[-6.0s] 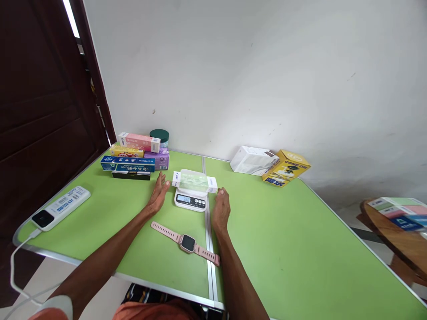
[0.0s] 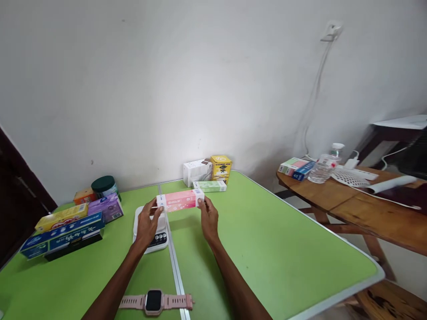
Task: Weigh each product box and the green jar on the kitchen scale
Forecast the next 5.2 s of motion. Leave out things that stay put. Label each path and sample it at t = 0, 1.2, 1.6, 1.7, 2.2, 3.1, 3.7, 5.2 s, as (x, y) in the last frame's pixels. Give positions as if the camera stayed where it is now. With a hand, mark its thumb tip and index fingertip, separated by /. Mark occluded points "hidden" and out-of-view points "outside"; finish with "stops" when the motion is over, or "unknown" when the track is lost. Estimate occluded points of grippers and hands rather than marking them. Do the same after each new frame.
pink and white toothpaste box: (181, 200) (208, 183) stops
long blue toothpaste box: (63, 235) (63, 235) (63, 235) (63, 235) (63, 235) (143, 211) (156, 217) (159, 212)
left hand: (161, 207)/(159, 200) (196, 183)/(193, 186) (184, 195)/(180, 193) (160, 198)/(157, 194) (35, 247)/(18, 254) (115, 229)/(113, 218) (113, 230)/(120, 227) (135, 228)/(129, 212)
right hand: (200, 199)/(197, 196) (222, 181)/(224, 182) (219, 186)/(224, 188) (212, 191)/(219, 190) (103, 228)/(111, 215) (160, 209)/(171, 199) (181, 216)/(185, 213) (183, 213)/(186, 203)

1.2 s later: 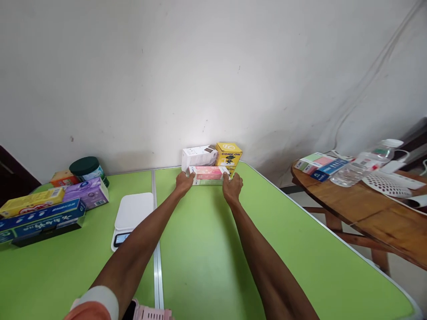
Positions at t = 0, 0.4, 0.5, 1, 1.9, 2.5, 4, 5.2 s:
long blue toothpaste box: (41, 222) (41, 222) (41, 222) (41, 222) (125, 204) (142, 209) (145, 205) (218, 188)
left hand: (194, 173)/(190, 175) (175, 190)/(171, 185) (143, 193)/(142, 186) outside (85, 226)/(88, 209) (88, 223)/(101, 216) (108, 227)/(107, 204) (211, 208)/(195, 188)
right hand: (225, 172)/(227, 173) (221, 180)/(227, 180) (211, 185)/(220, 183) (72, 222)/(88, 204) (141, 207)/(160, 191) (170, 212)/(176, 206) (170, 213)/(177, 198) (219, 201)/(224, 192)

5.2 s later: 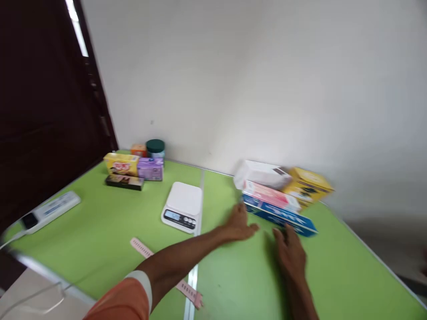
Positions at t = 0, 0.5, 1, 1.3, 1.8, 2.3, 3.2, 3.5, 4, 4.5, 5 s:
black and white R&O box: (125, 182) (125, 182) (129, 184) (127, 182) (182, 191) (184, 196) (184, 196) (182, 195) (236, 201) (273, 205) (264, 203)
left hand: (263, 230)/(245, 201) (130, 171)/(117, 160) (115, 179)/(107, 177) (112, 176)/(107, 175) (159, 194)/(158, 181) (154, 189)/(153, 181) (152, 190)/(152, 184) (164, 201)/(163, 186) (222, 206)/(212, 185) (265, 213)/(249, 188) (231, 210)/(217, 179)
right hand: (273, 228)/(279, 221) (258, 223)/(266, 216) (128, 188)/(142, 180) (126, 188)/(143, 179) (191, 202)/(206, 192) (209, 210)/(211, 205) (209, 211)/(211, 205) (198, 209)/(203, 199) (259, 217)/(262, 207) (292, 210)/(298, 208) (263, 206)/(288, 197)

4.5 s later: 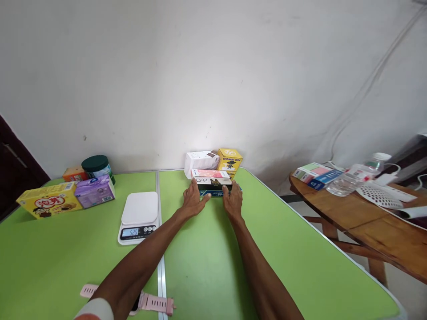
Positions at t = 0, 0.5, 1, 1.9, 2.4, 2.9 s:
purple tissue pack: (95, 192) (95, 192) (95, 192) (84, 209) (131, 198) (143, 201)
left hand: (209, 193)/(195, 177) (179, 204)/(164, 179) (29, 213)/(9, 214) (72, 216)/(74, 213) (116, 214)/(119, 201) (92, 211)/(104, 207)
right hand: (224, 183)/(229, 180) (203, 189)/(217, 175) (90, 195)/(114, 178) (82, 210)/(91, 205) (132, 203)/(138, 198) (170, 205)/(174, 200)

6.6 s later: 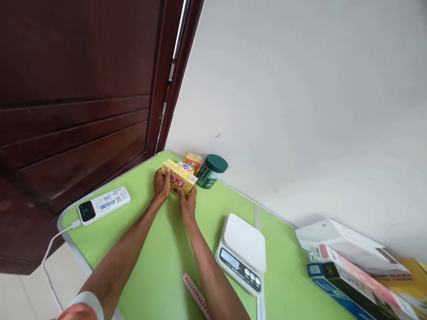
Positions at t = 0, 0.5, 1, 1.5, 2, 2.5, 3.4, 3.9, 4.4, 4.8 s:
yellow snack box with red lettering: (178, 177) (264, 224) (262, 240) (262, 240) (262, 240) (327, 278) outside outside stops
pink smartwatch: (197, 298) (197, 298) (197, 298) (197, 298) (197, 298) (197, 298) (197, 298) outside (213, 300) (188, 237)
left hand: (168, 168)/(168, 171) (245, 221)/(236, 202) (228, 217)/(221, 206) (215, 212)/(210, 208) (230, 225)/(215, 199) (326, 300)/(293, 245) outside/(330, 292) outside (210, 317)/(214, 298) (186, 215)/(199, 226)

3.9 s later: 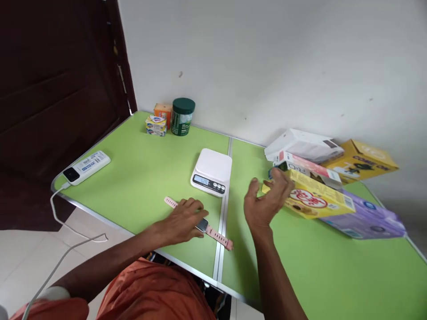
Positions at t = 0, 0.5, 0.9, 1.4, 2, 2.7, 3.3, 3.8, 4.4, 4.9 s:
pink smartwatch: (202, 225) (194, 209) (161, 172) (177, 183) (170, 210) (221, 246) (277, 286) (267, 267) (232, 240) (275, 253)
small yellow and white soap pack: (156, 125) (156, 125) (157, 127) (155, 126) (153, 145) (211, 158) (223, 160) (217, 159) (256, 168) (302, 191)
left hand: (202, 238)/(206, 221) (182, 213)/(185, 202) (139, 148)/(156, 155) (141, 146)/(171, 154) (151, 187)/(180, 188) (220, 247)/(276, 264) (322, 268)/(338, 265) (331, 260)/(345, 272) (267, 255)/(277, 261) (308, 249)/(331, 281)
right hand: (255, 180)/(271, 167) (163, 140)/(165, 127) (152, 131)/(164, 120) (153, 134)/(163, 121) (154, 155)/(161, 144) (212, 170)/(220, 159) (220, 172)/(229, 152) (217, 173)/(223, 155) (254, 183)/(261, 169) unknown

